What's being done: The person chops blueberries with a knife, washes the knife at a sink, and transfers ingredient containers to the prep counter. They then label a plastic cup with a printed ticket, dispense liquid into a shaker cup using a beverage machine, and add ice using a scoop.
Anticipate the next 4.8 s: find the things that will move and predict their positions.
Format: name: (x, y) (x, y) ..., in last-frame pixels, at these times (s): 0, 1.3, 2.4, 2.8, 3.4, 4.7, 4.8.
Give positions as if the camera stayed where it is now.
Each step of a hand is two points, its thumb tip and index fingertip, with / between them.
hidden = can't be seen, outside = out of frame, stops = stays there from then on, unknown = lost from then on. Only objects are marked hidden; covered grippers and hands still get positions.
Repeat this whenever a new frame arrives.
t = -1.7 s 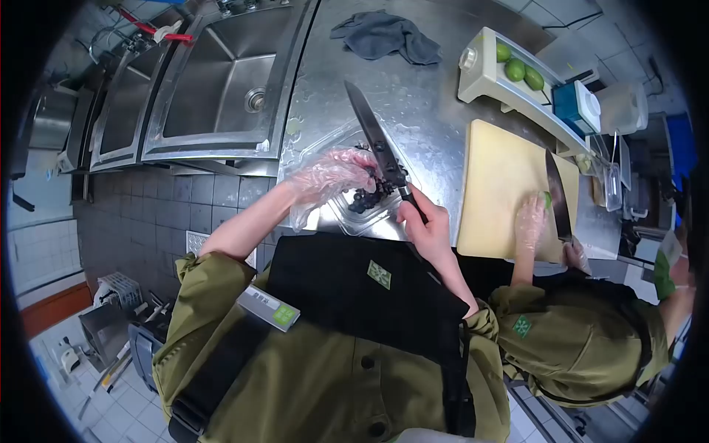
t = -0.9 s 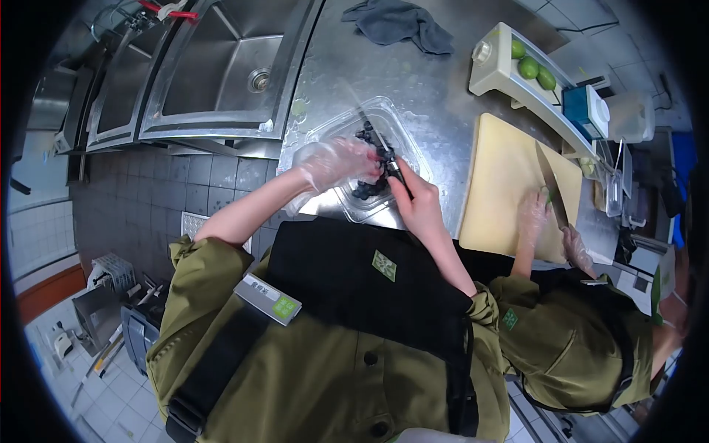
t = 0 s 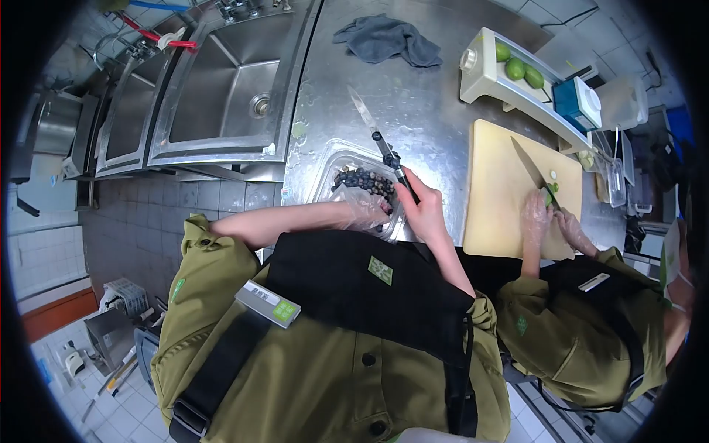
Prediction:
black-handled kitchen knife: (385, 150) (368, 166) (369, 170) (367, 163) (366, 168) stops
left hand: (387, 223)/(390, 219) (350, 188)/(352, 176) (345, 174)/(349, 170) (347, 176)/(354, 173) (351, 172)/(351, 163) (348, 174)/(353, 162) (349, 179)/(355, 167)
right hand: (400, 188)/(404, 168) (393, 212)/(393, 191) (397, 221)/(395, 200) (393, 211)/(393, 192) (391, 213)/(393, 191) (394, 213)/(389, 193) (393, 215)/(388, 195)

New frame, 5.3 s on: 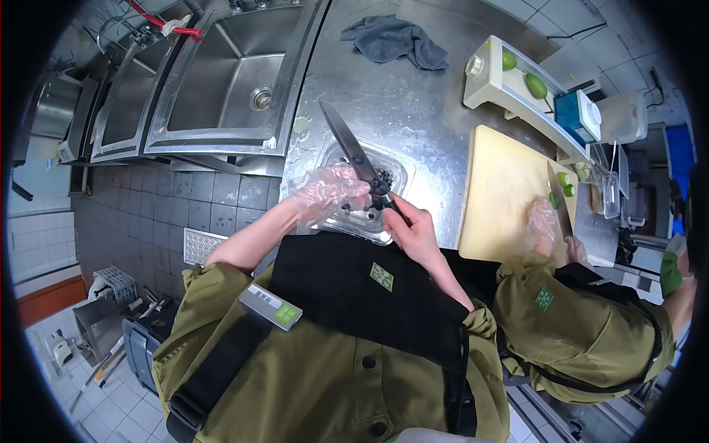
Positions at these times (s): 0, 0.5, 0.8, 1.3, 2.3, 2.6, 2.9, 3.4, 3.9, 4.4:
black-handled kitchen knife: (363, 167) (370, 164) (369, 164) (361, 175) (370, 166) (373, 165) (375, 164) (377, 155) (371, 161) (370, 173)
left hand: (364, 186)/(364, 183) (344, 169)/(352, 162) (352, 172)/(358, 167) (357, 179)/(365, 169) (347, 157)/(354, 150) (344, 157)/(352, 150) (359, 169)/(361, 162) (356, 170)/(362, 165) (358, 166)/(358, 157) (354, 169)/(352, 159)
right hand: (386, 214)/(384, 194) (391, 212)/(391, 193) (389, 212)/(391, 190) (377, 210)/(383, 187) (392, 212)/(387, 193) (395, 213)/(392, 192) (397, 212)/(394, 192) (396, 202)/(393, 185) (391, 209)/(393, 188) (385, 211)/(390, 187)

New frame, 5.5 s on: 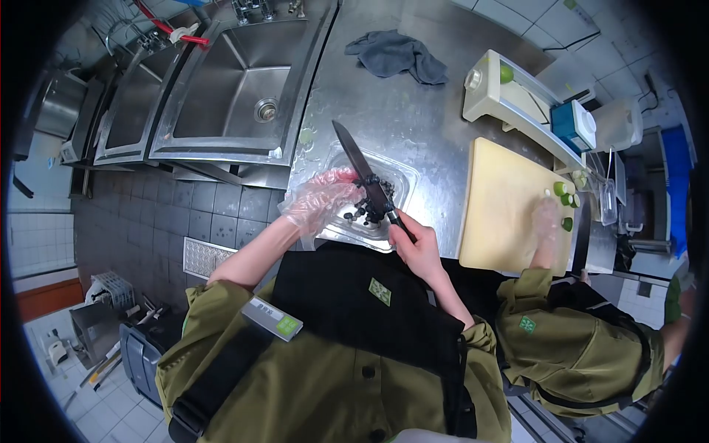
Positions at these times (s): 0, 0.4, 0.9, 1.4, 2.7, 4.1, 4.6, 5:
black-handled kitchen knife: (371, 185) (372, 185) (373, 180) (371, 182) (379, 196) (370, 182) (389, 175) (372, 184)
left hand: (350, 186)/(356, 176) (345, 183)/(351, 175) (351, 185)/(357, 178) (353, 186)/(357, 177) (353, 189)/(356, 182) (351, 181)/(358, 174) (369, 200)/(376, 193) (351, 175)/(357, 169)
right hand: (394, 228)/(392, 207) (395, 234)/(391, 213) (395, 223)/(392, 202) (386, 220)/(390, 197) (405, 240)/(402, 223) (378, 221)/(387, 201) (390, 222)/(397, 205) (385, 235)/(390, 216)

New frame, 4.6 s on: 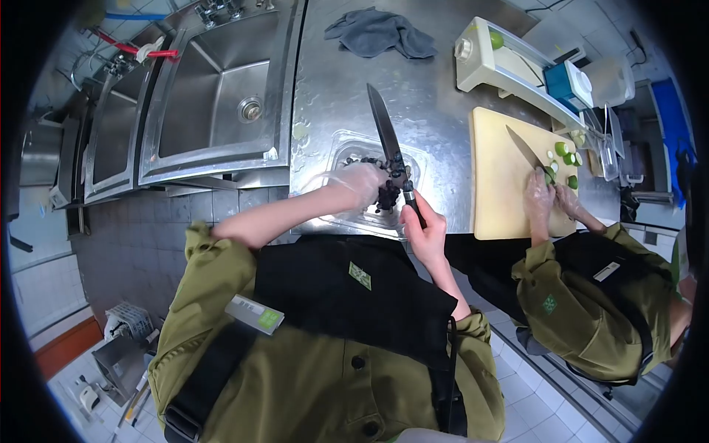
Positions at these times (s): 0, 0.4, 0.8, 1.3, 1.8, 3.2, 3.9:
black-handled kitchen knife: (397, 162) (381, 173) (373, 171) (381, 168) (380, 170) (412, 165) (384, 171)
left hand: (377, 188)/(383, 180) (358, 168)/(363, 161) (366, 182)/(370, 176) (364, 173)/(368, 165) (358, 169)/(364, 163) (375, 184)/(385, 176) (359, 162)/(365, 159)
right hand: (405, 210)/(409, 191) (403, 225)/(404, 204) (397, 223)/(401, 200) (402, 220)/(405, 198) (400, 220)/(404, 198) (419, 215)/(422, 193) (404, 224)/(407, 205)

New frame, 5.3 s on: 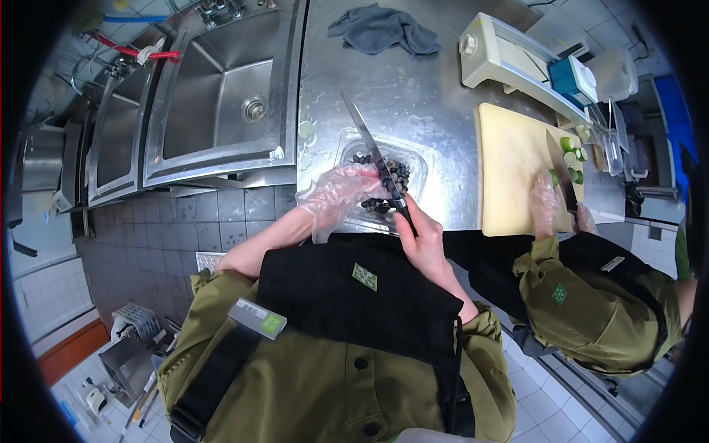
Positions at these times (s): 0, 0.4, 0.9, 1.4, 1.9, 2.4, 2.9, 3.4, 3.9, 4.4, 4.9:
black-handled kitchen knife: (383, 169) (390, 186) (410, 214) (439, 189) (439, 182) (405, 177) (391, 173) (398, 172) (377, 173) (428, 172) (435, 173)
handful of blueberries: (378, 177) hidden hidden hidden hidden (379, 156) (381, 157) (382, 159) (375, 166) hidden hidden
left hand: (370, 181)/(373, 173) (372, 202)/(377, 175) (392, 196)/(395, 190) (382, 189)/(389, 184) (391, 183)/(394, 177) (364, 157)/(373, 147) (391, 189)/(397, 180) (371, 160)/(377, 153) (365, 171)/(374, 162) (392, 187)/(397, 187) (387, 186)/(387, 183)
right hand: (396, 217)/(404, 193) (413, 227)/(421, 209) (435, 254)/(441, 239) (462, 243)/(467, 228) (454, 237)/(457, 222) (426, 234)/(426, 217) (415, 229)/(418, 207) (418, 224)/(423, 203) (401, 221)/(409, 198) (435, 222)/(444, 205) (438, 223)/(448, 207)

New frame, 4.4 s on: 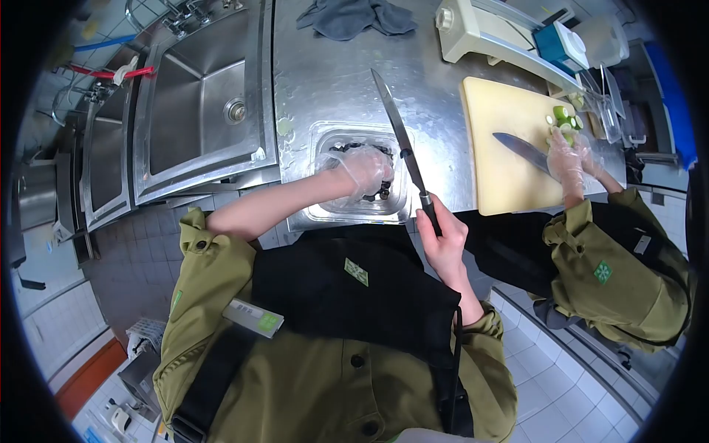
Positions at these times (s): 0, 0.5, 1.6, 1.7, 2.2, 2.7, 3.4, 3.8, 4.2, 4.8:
black-handled kitchen knife: (409, 158) (417, 159) (408, 159) (408, 159) (383, 173) (371, 174) (367, 169) (352, 180) (394, 163) (402, 163)
handful of blueberries: hidden hidden hidden hidden (361, 152) (357, 170) (353, 164) (349, 168) hidden hidden
left hand: (377, 177)/(383, 176) (372, 176)/(372, 173) (368, 188)/(375, 187) (367, 189)/(373, 186) (348, 151)/(355, 144) (355, 182)/(363, 175) (339, 167)/(346, 158) (339, 172)/(345, 157) (382, 178)/(388, 171) (362, 180)/(364, 181)
right hand: (421, 211)/(429, 193) (425, 212)/(434, 194) (416, 208)/(423, 190) (414, 212)/(421, 194) (400, 228)/(405, 208) (393, 230)/(395, 209) (390, 222)/(393, 202) (374, 225)/(383, 203) (405, 215)/(413, 195) (412, 216)/(420, 197)

